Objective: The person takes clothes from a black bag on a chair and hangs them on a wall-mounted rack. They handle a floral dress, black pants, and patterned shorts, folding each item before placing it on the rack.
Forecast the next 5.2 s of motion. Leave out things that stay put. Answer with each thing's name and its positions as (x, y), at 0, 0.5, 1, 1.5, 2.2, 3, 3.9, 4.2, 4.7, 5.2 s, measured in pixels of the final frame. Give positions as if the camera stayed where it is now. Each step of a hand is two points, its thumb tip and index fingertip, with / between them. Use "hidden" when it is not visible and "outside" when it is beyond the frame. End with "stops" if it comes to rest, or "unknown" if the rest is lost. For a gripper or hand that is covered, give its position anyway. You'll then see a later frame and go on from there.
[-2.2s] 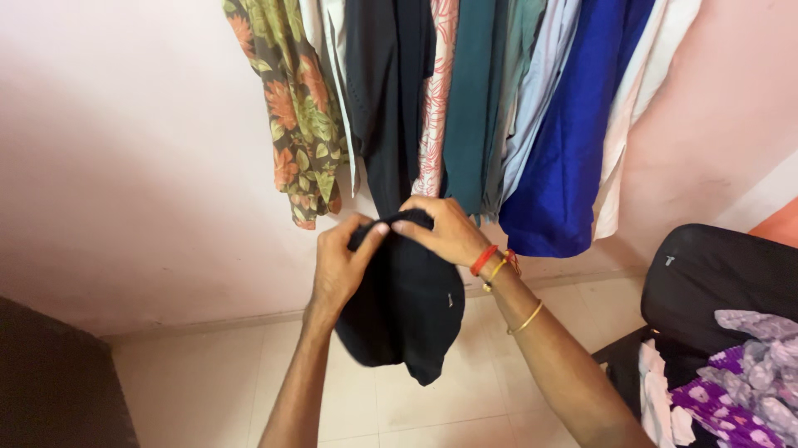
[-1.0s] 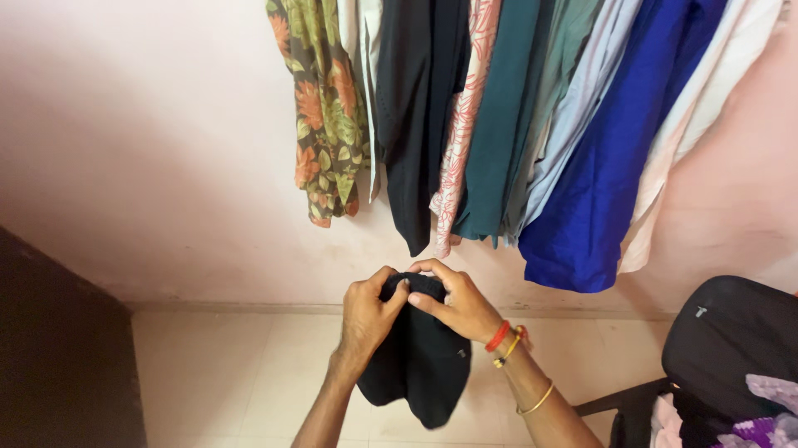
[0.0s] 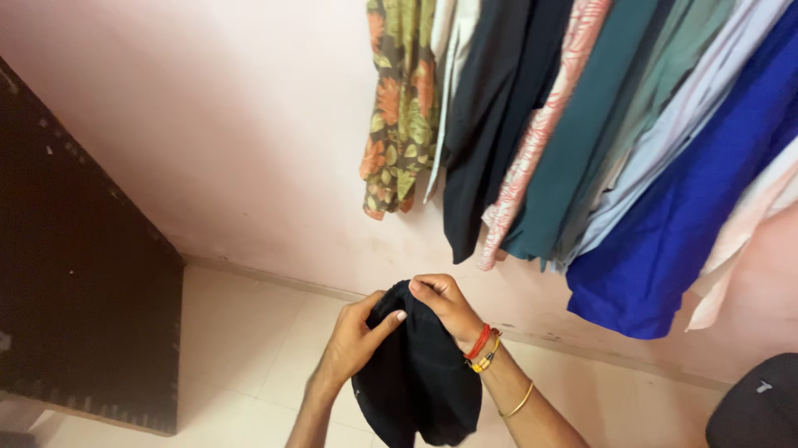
black pants with zip pockets: (418, 371) (323, 368) (316, 300) (320, 243) (311, 222) (272, 171) (283, 156) (288, 173) (289, 166) (292, 148)
left hand: (400, 313)/(396, 306) (307, 303)/(318, 297) (313, 254)/(313, 246) (312, 202)/(316, 184) (309, 174)/(320, 162) (261, 54)/(263, 75) (277, 56)/(294, 26) (277, 81)/(299, 61) (286, 83)/(291, 71) (299, 53)/(288, 38)
right hand: (410, 282)/(415, 303) (329, 278)/(332, 297) (325, 244)/(340, 244) (345, 186)/(340, 167) (341, 177)/(340, 166) (332, 90)/(344, 88) (340, 77)/(322, 21) (341, 62)/(342, 57) (322, 81)/(339, 74) (327, 52)/(346, 35)

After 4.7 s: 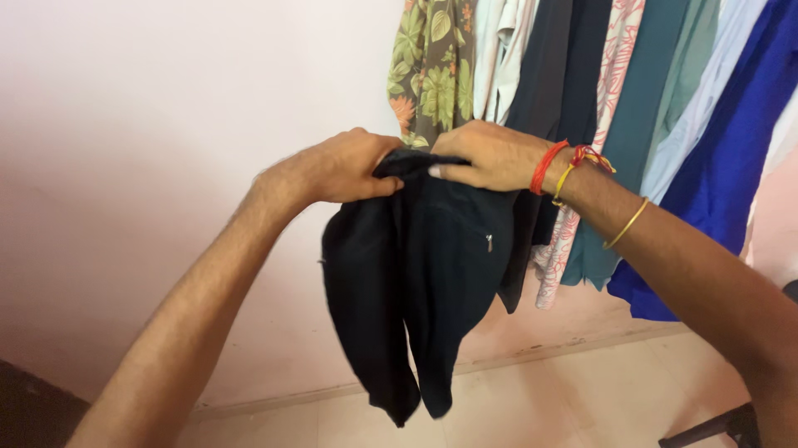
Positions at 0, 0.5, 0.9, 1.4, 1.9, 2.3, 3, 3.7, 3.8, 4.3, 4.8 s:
black pants with zip pockets: (411, 264) (402, 246) (402, 245) (408, 236) (412, 234) (409, 213) (417, 175) (541, 79) (541, 67) (533, 18) (507, 18)
left hand: (391, 185)/(386, 174) (388, 155)/(373, 144) (398, 144)/(380, 119) (402, 128)/(384, 109) (408, 159)/(391, 112) (403, 90)/(383, 74) outside/(414, 4) outside outside outside outside
right hand: (435, 175)/(436, 165) (426, 148)/(441, 129) (426, 143)/(439, 120) (425, 122)/(440, 96) (439, 157)/(442, 117) (417, 95)/(422, 74) outside outside outside outside outside

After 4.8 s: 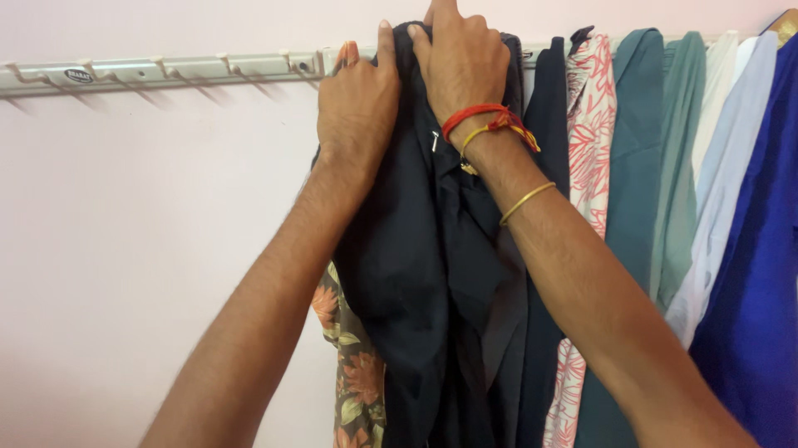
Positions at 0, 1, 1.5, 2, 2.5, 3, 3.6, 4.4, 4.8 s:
black pants with zip pockets: (418, 249) (416, 288) (432, 336) (449, 337) (426, 329) (406, 317) (399, 333) (403, 329) (423, 328)
left hand: (377, 72)/(379, 22) (391, 129)/(382, 109) (412, 229)/(367, 171) (424, 267)/(411, 244) (385, 267)/(372, 242) (367, 240)/(379, 239) (372, 286)/(351, 251) (380, 289)/(358, 254) (376, 281)/(363, 271)
right hand: (412, 28)/(436, 17) (421, 124)/(430, 80) (417, 202)/(455, 154) (480, 225)/(461, 217) (497, 241)/(499, 212) (425, 240)/(445, 205) (427, 292)/(455, 244) (426, 296)/(460, 255) (466, 269)/(475, 278)

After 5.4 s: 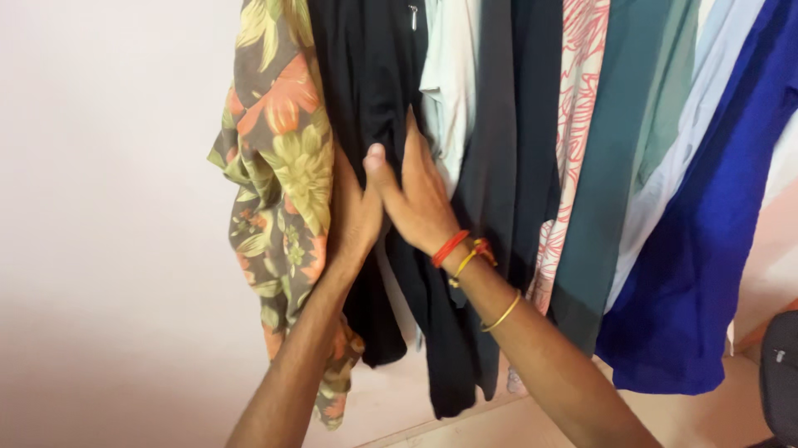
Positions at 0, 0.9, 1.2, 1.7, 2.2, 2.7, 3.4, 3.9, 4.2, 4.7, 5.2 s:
black pants with zip pockets: (389, 137) (388, 183) (389, 173) (383, 188) (381, 171) (381, 129) (384, 159) (386, 166) (386, 166) (386, 166) hidden
left hand: (377, 149)/(328, 125) (348, 172)/(312, 134) (341, 214)/(366, 221) (338, 170)/(290, 125) (402, 260)/(358, 222) (365, 149)/(314, 99) (379, 270)/(373, 236) (407, 333)/(394, 304) (487, 329)/(483, 286) (727, 389)/(748, 386) outside
right hand: (382, 149)/(415, 104) (371, 140)/(421, 69) (399, 176)/(437, 127) (371, 103)/(407, 22) (401, 263)/(397, 232) (373, 144)/(406, 77) (383, 256)/(383, 223) (417, 313)/(399, 286) (548, 325)/(558, 289) outside outside

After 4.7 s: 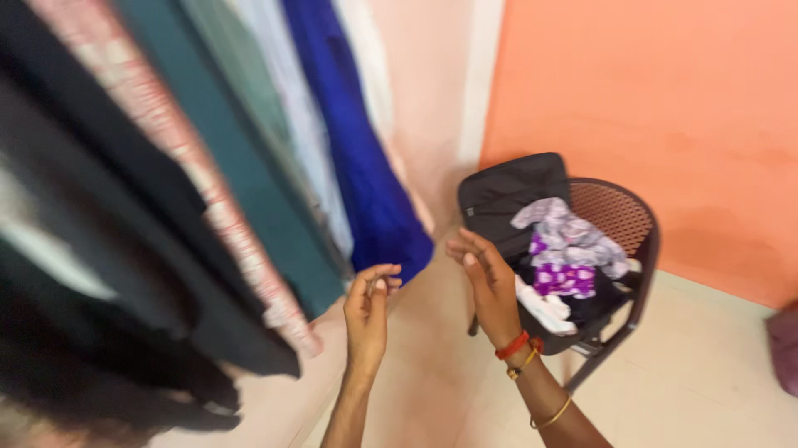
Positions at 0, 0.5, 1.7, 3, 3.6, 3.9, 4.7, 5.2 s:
lilac and grey patterned shorts: (571, 236) (571, 236) (571, 236) (569, 187) (582, 176) (593, 177) (565, 184) (614, 184)
left hand: (381, 277)/(391, 266) (528, 235)/(538, 227) (565, 184)/(571, 183) (577, 236)/(563, 223) (572, 154)/(570, 158) (590, 155)/(587, 159) (548, 133)/(554, 134) (619, 169)/(590, 158)
right hand: (467, 256)/(459, 232) (609, 224)/(598, 207) (611, 169)/(600, 167) (600, 179)/(594, 177) (608, 142)/(588, 143) (602, 154)/(574, 170) (619, 209)/(589, 211) (636, 148)/(598, 154)

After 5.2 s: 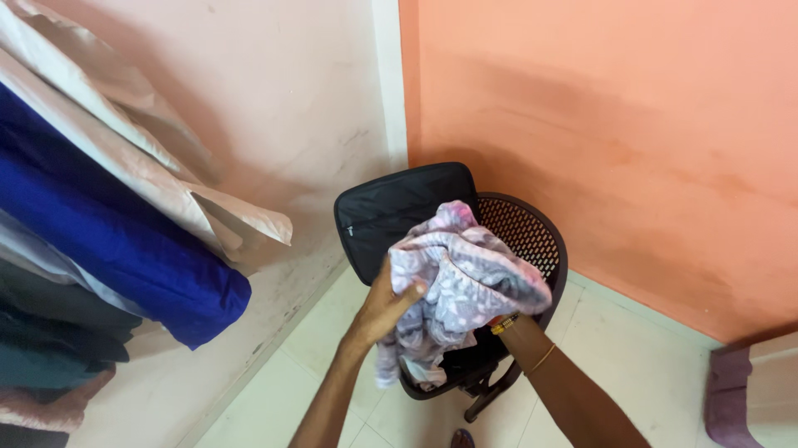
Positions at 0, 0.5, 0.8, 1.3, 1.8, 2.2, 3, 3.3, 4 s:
lilac and grey patterned shorts: (449, 284) (446, 282) (424, 287) (388, 285) (345, 252) (304, 263) (175, 298) (138, 351) (162, 343)
left hand: (424, 284)/(414, 251) (387, 257)/(390, 244) (371, 244)/(370, 229) (287, 194)/(282, 181) (209, 129)/(199, 119) (100, 200)/(101, 180) outside outside outside
right hand: (476, 246)/(445, 237) (495, 220)/(469, 210) (509, 243)/(485, 232) (438, 261)/(437, 246) (412, 161)/(416, 135) (383, 148)/(358, 133) (245, 120)/(234, 118) (189, 183)/(171, 173) (183, 189)/(185, 177)

